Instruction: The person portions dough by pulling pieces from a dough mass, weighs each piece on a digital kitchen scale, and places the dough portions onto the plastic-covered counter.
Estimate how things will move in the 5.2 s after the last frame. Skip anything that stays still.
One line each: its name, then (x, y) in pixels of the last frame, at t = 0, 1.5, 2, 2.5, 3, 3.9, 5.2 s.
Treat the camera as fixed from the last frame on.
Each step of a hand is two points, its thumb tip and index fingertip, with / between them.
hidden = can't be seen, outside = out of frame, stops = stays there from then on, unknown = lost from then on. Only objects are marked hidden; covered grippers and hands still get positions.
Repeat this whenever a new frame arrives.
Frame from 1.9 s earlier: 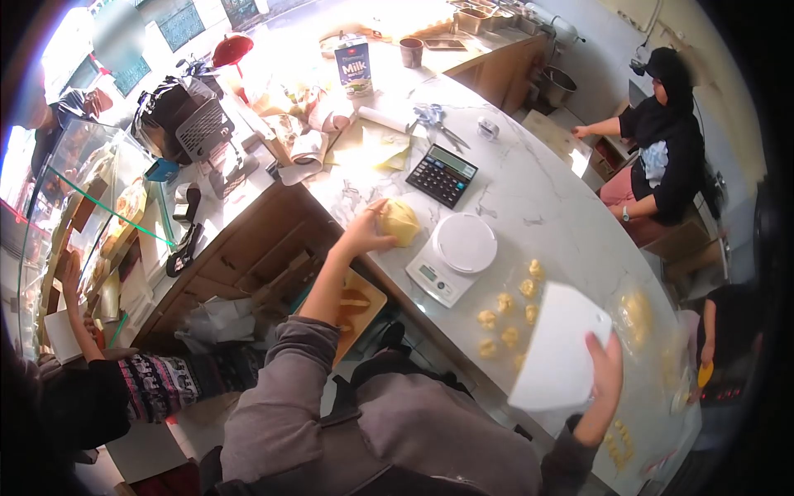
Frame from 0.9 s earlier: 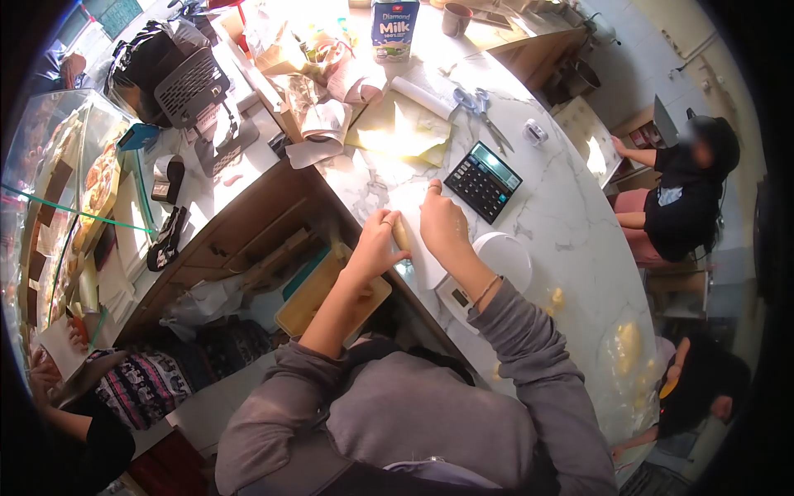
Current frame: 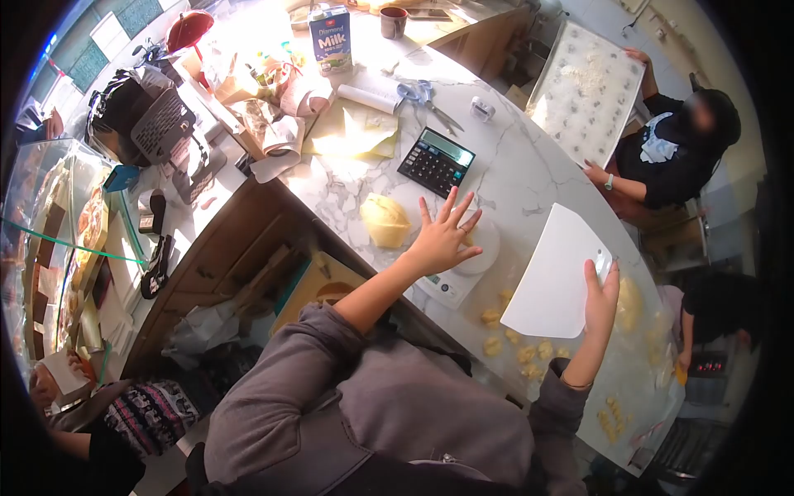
white plastic dough scraper: (556, 275) (416, 188) (567, 303) (557, 310) (554, 315) (553, 319) (572, 396)
tiny dough scrap: hidden (347, 223) (474, 226) (474, 229) (474, 229) (474, 229) hidden
left hand: (477, 248)/(479, 211) (350, 226)/(351, 220) (463, 222)/(476, 214) (448, 228)/(466, 220) (441, 220)/(456, 215) (393, 204)/(404, 196) (503, 274)/(500, 273)
right hand: (591, 259)/(597, 247) (434, 159)/(459, 143) (600, 297)/(610, 286) (591, 306)/(600, 294) (589, 315)/(598, 303) (587, 319)/(595, 307) (597, 402)/(601, 398)

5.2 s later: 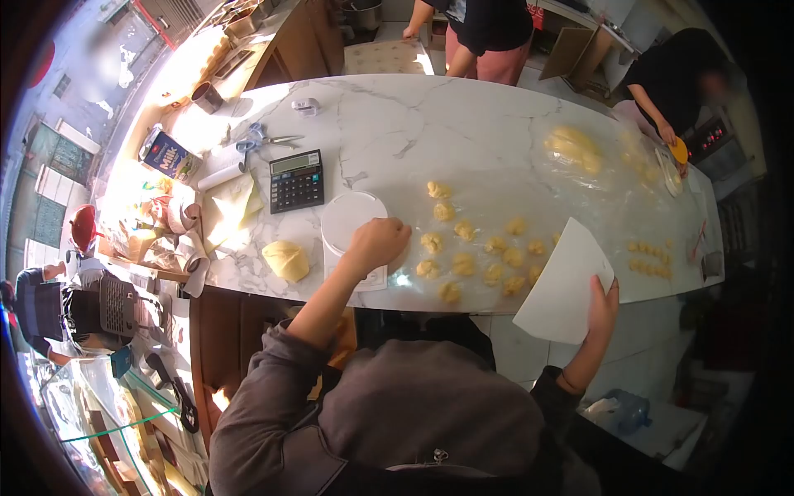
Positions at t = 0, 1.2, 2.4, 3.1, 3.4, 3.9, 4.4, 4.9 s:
white plastic dough scraper: (566, 285) (600, 275) (507, 238) (268, 266) (261, 260) (272, 260) (263, 274) (269, 246)
large yellow dough mass: (285, 260) (285, 260) (285, 260) (271, 262) (266, 263) (270, 268) (267, 274) (275, 267)
small dough portion: hidden (468, 176) (476, 196) stops
clear plastic sheet: (484, 248) (519, 244) (421, 255) stops
left hand: (397, 230)/(399, 229) (481, 168)/(486, 179) (372, 215)/(367, 209) (271, 280)/(251, 247) (273, 281)/(251, 247) (267, 285)/(259, 283) (267, 284)/(254, 267) (253, 287)/(243, 274)
right hand: (596, 274)/(602, 265) (625, 269)/(627, 261) (533, 224)/(541, 196) (254, 246)/(257, 212) (247, 244)/(249, 212) (266, 240)/(263, 208) (249, 265)/(246, 226) (263, 226)/(268, 193)

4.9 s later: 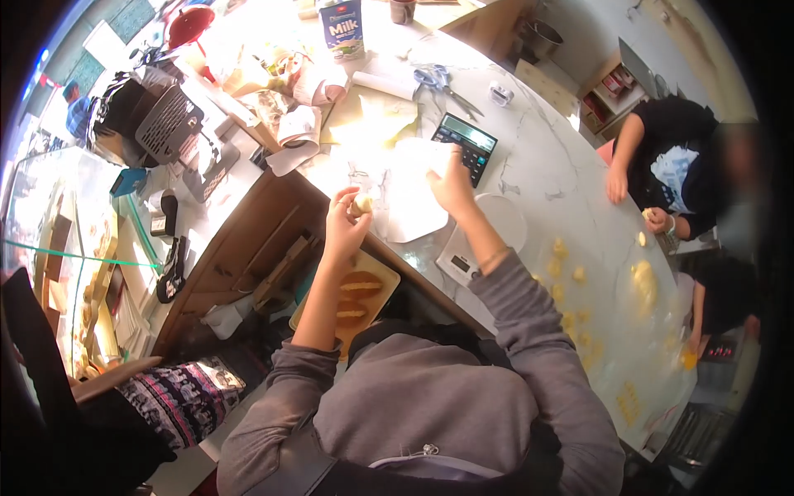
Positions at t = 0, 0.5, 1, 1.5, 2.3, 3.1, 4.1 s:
white plastic dough scraper: (416, 190) (586, 273) (599, 309) (595, 310) (594, 310) (527, 233) (589, 265)
large yellow dough mass: (398, 210) (412, 210) stops
small dough portion: (361, 203) (509, 235) stops
left hand: (367, 214)/(363, 194) (488, 233)/(518, 205) (395, 187)/(381, 164) (386, 181)/(378, 166) (384, 180)/(378, 167) (493, 222)/(492, 219) (417, 225)/(424, 209)
right hand: (427, 169)/(451, 144) (615, 271)/(627, 259) (627, 317)/(639, 310) (624, 320)/(638, 313) (621, 321)/(635, 312) (548, 233)/(573, 228) (616, 280)/(626, 278)

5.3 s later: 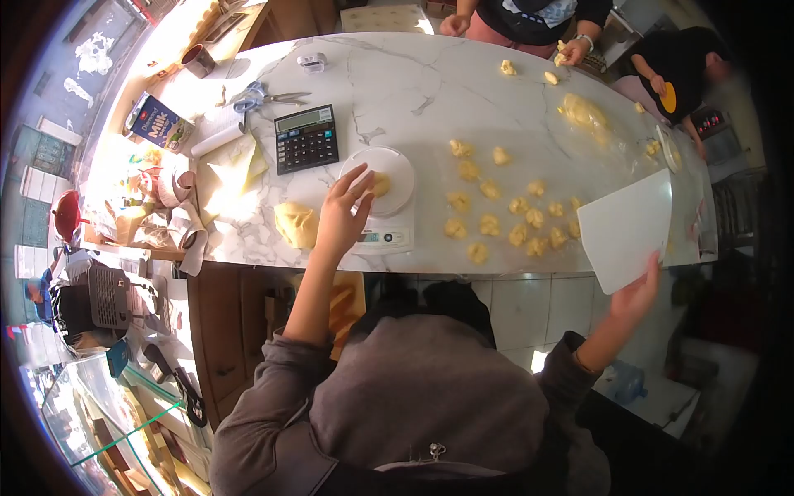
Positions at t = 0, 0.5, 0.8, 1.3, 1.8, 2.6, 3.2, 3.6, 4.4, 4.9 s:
white plastic dough scraper: (627, 228) (658, 321) (628, 301) (652, 254) (670, 253) (636, 266) (283, 225) (291, 239) (298, 235) (268, 188)
large yellow dough mass: (295, 224) (295, 224) (295, 224) (295, 224) (295, 224) (295, 224) (293, 234) (297, 248) (294, 250) (298, 233)
small dough portion: (378, 185) (373, 178) (514, 278) (590, 290) (594, 268) (599, 232) hidden hidden hidden hidden
clear plastic sheet: (515, 208) (515, 208) (515, 208) (515, 208) (532, 212) (500, 225) stops
left hand: (369, 198)/(372, 175) (382, 184)/(387, 164) (524, 283)/(532, 266) (602, 288)/(593, 270) (605, 245)/(606, 226) (468, 293)/(461, 280) (314, 246)/(273, 239) (312, 258)/(271, 242) (304, 255)/(283, 241) (269, 277)/(255, 268)
right hand: (657, 254)/(651, 238) (677, 301)/(668, 283) (631, 270)/(615, 262) (652, 236)/(638, 230) (669, 227)/(652, 221) (645, 232)/(638, 230) (259, 200)/(254, 169) (272, 226)/(256, 193) (271, 207)/(260, 181) (252, 167)/(253, 120)

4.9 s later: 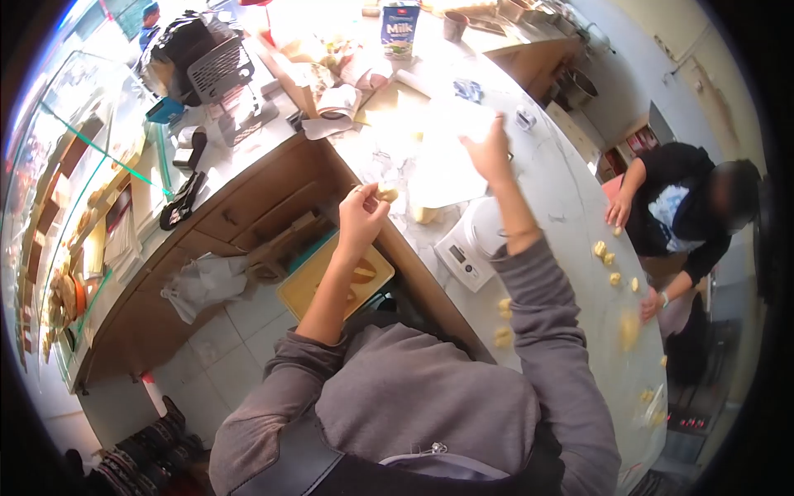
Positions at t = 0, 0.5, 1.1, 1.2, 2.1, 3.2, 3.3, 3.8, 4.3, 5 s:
white plastic dough scraper: (452, 156) (592, 257) (561, 260) (533, 246) hidden (450, 184) (529, 187) (591, 321) (601, 345) (605, 348)
small dough portion: (388, 195) (497, 220) stops
tiny dough scrap: hidden hidden hidden hidden hidden (408, 183) (445, 190) (491, 221) (493, 229) (493, 229)
left hand: (384, 202)/(379, 186) (490, 234)/(496, 195) (418, 186)/(414, 181) (411, 191)/(405, 188) (396, 190)/(397, 184) (411, 183)/(408, 170) (450, 192)/(451, 183) (495, 224)/(505, 215) (473, 206)/(479, 192) (461, 202)/(464, 191)
right hand: (461, 134)/(492, 112) (614, 250)/(633, 237) (584, 253)/(602, 237) (553, 235)/(573, 216) (409, 182)/(422, 162) (465, 164)/(491, 144) (546, 175)/(569, 162) (618, 322)/(631, 319) (626, 349)/(638, 344) unknown

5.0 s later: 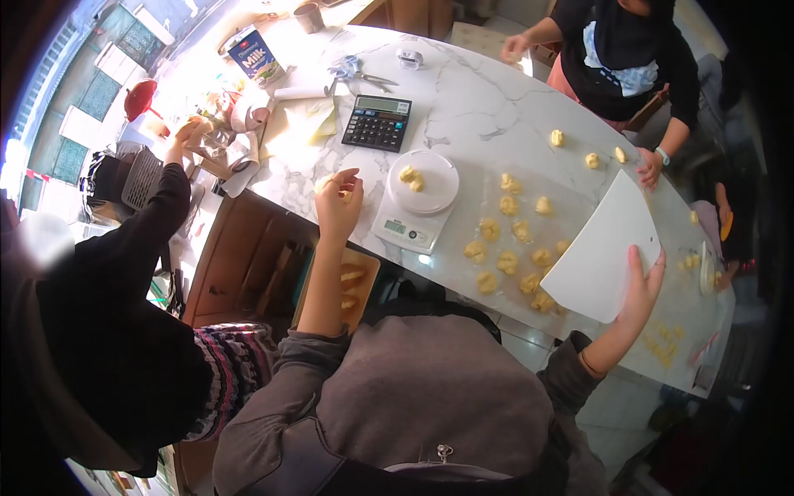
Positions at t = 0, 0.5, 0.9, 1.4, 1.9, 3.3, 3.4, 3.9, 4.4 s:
white plastic dough scraper: (597, 250) (603, 251) (603, 252) (435, 213) (478, 191) (588, 265) (588, 264) (590, 261) hidden
left hand: (359, 182)/(357, 170) (358, 180)/(356, 169) (349, 181)/(348, 170) (331, 206)/(319, 189) (324, 198)/(322, 194) (361, 174)/(360, 162) (355, 177)/(355, 165) stops

